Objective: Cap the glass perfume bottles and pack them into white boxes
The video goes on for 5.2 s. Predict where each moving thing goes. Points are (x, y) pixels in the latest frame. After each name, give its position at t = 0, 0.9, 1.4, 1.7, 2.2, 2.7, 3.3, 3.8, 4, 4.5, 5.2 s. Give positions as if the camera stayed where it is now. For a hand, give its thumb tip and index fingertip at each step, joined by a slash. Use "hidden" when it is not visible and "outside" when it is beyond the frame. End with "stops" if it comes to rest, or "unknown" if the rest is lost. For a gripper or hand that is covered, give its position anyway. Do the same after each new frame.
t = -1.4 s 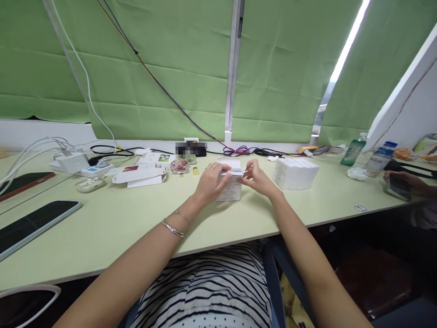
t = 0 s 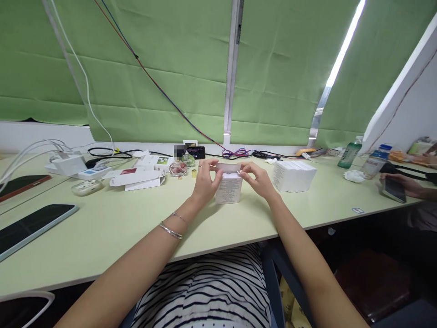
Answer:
white perfume box with small printed text: (229, 187) (229, 188) (229, 187) (237, 183) (271, 177) (273, 174) stops
pink glass perfume bottle: (178, 169) (178, 169) (178, 169) (178, 169) (178, 169) (178, 169) (179, 169) (180, 169) (182, 169) (187, 171) (191, 175)
left hand: (220, 170)/(218, 163) (220, 171)/(222, 168) (219, 173)/(223, 172) (221, 176)/(223, 171) (221, 191)/(223, 187) (222, 197)/(223, 195) (180, 167)/(173, 154) (181, 171)/(176, 166) (180, 172)/(178, 167) (185, 173)/(182, 168) (189, 176)/(188, 170)
right hand: (241, 173)/(242, 175) (242, 174)/(239, 173) (239, 179)/(237, 176) (247, 180)/(247, 173) (274, 174)/(280, 168) (260, 172)/(262, 165) (255, 194)/(255, 189) (250, 196)/(250, 192) stops

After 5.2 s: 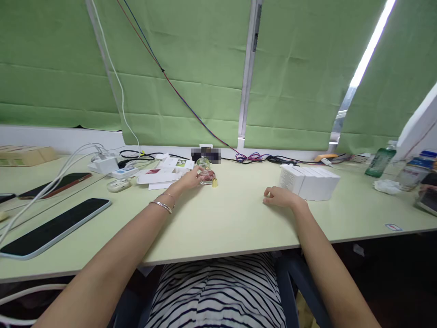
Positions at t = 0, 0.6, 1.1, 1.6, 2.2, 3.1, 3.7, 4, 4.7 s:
white box with red flower picture: (157, 176) (159, 179) (208, 172) (232, 203) (227, 203) stops
left hand: (205, 178)/(204, 172) (169, 181)/(169, 177) (211, 177)/(207, 169) (223, 210)/(229, 190) (225, 207)/(225, 189) stops
right hand: (264, 200)/(265, 197) (264, 201)/(265, 197) (264, 200)/(265, 197) (260, 198)/(259, 196) (244, 208)/(242, 200) (243, 214)/(238, 194) (243, 213)/(240, 194) (243, 214)/(239, 195) (242, 215)/(244, 204)

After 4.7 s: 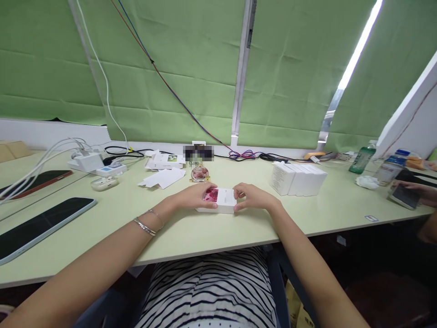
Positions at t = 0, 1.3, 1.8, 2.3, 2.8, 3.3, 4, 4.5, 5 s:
pink glass perfume bottle: (200, 174) (200, 174) (200, 174) (200, 174) (200, 184) (202, 189) stops
white box with red flower picture: (220, 200) (224, 195) (248, 184) stops
small gold spray nozzle: (190, 180) hidden hidden hidden (198, 169) (205, 174) stops
left hand: (217, 206)/(218, 188) (206, 176)/(208, 175) (193, 181)/(190, 177) (189, 181)/(190, 184) (198, 170)/(200, 167) (206, 174)/(207, 171) stops
right hand: (235, 211)/(237, 201) (236, 207)/(235, 192) (248, 188)/(253, 183) (205, 175)/(207, 167) (205, 185)/(204, 180) (207, 190)/(206, 186) stops

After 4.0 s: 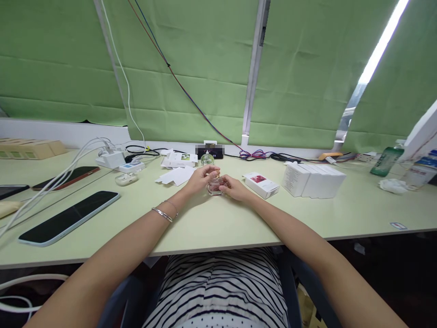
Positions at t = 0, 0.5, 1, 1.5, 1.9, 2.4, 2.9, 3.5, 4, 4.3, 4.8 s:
pink glass perfume bottle: (215, 187) (215, 186) (215, 186) (216, 187) (217, 187) (217, 187) (217, 187) (218, 186) (225, 189) (225, 189) (222, 186)
gold perfume cap: (219, 178) (219, 178) (219, 178) (219, 178) (219, 178) (219, 178) (219, 178) (232, 187) (227, 172) (226, 175) (225, 172)
small gold spray nozzle: (218, 172) (218, 173) (218, 173) (219, 173) (219, 175) (219, 175) (219, 175) (218, 176) (224, 179) hidden hidden
left hand: (219, 172)/(219, 170) (220, 172)/(220, 171) (220, 172)/(219, 171) (221, 174)/(221, 173) (221, 174)/(221, 174) (221, 174)/(222, 174) (221, 175)/(221, 175) (220, 175)/(221, 172) (227, 191)/(229, 183) (227, 191)/(228, 186) (226, 192)/(223, 185)
right hand: (220, 187)/(219, 184) (220, 187)/(219, 183) (219, 187)/(219, 183) (221, 183)/(217, 168) (222, 184)/(214, 170) (221, 183)/(214, 170) (222, 183)/(215, 173) (230, 194)/(226, 181) (226, 176)/(227, 169) (225, 185)/(221, 171) (229, 191)/(222, 165)

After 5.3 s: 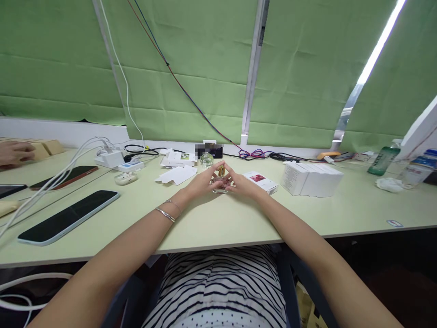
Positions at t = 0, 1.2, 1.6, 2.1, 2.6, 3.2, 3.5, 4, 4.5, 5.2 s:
pink glass perfume bottle: (221, 185) (222, 183) (221, 184) (222, 184) (222, 184) (204, 168) stops
white box with red flower picture: (262, 183) (262, 183) (262, 183) (262, 183) (262, 183) (255, 184) (246, 185) (254, 182) (258, 181) (258, 181)
gold perfume cap: (221, 171) (220, 172) (220, 173) (220, 173) (220, 173) (204, 159) stops
white cardboard box insert: (177, 175) (177, 175) (177, 175) (177, 175) (177, 175) (183, 174) (190, 178) (195, 184) (225, 195) (221, 186)
right hand: (227, 189)/(222, 163) (225, 192)/(225, 186) (225, 192)/(225, 187) (226, 192)/(225, 186) (226, 192)/(225, 185) (246, 189)/(250, 175) (241, 194)/(239, 177) (236, 180)/(236, 171) (230, 189)/(227, 184) (233, 179)/(230, 174)

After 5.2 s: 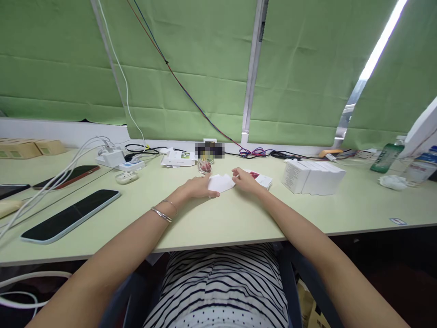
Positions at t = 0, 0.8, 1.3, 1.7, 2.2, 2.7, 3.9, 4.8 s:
white box with red flower picture: (258, 179) (258, 179) (258, 179) (258, 179) (258, 179) (249, 172) (243, 174) (238, 178)
right hand: (233, 178)/(230, 172) (233, 185)/(228, 176) (233, 187)/(225, 176) (234, 186)/(226, 179) (235, 184)/(231, 172) (243, 178)/(247, 163) (251, 180)/(242, 173) (241, 184)/(235, 176)

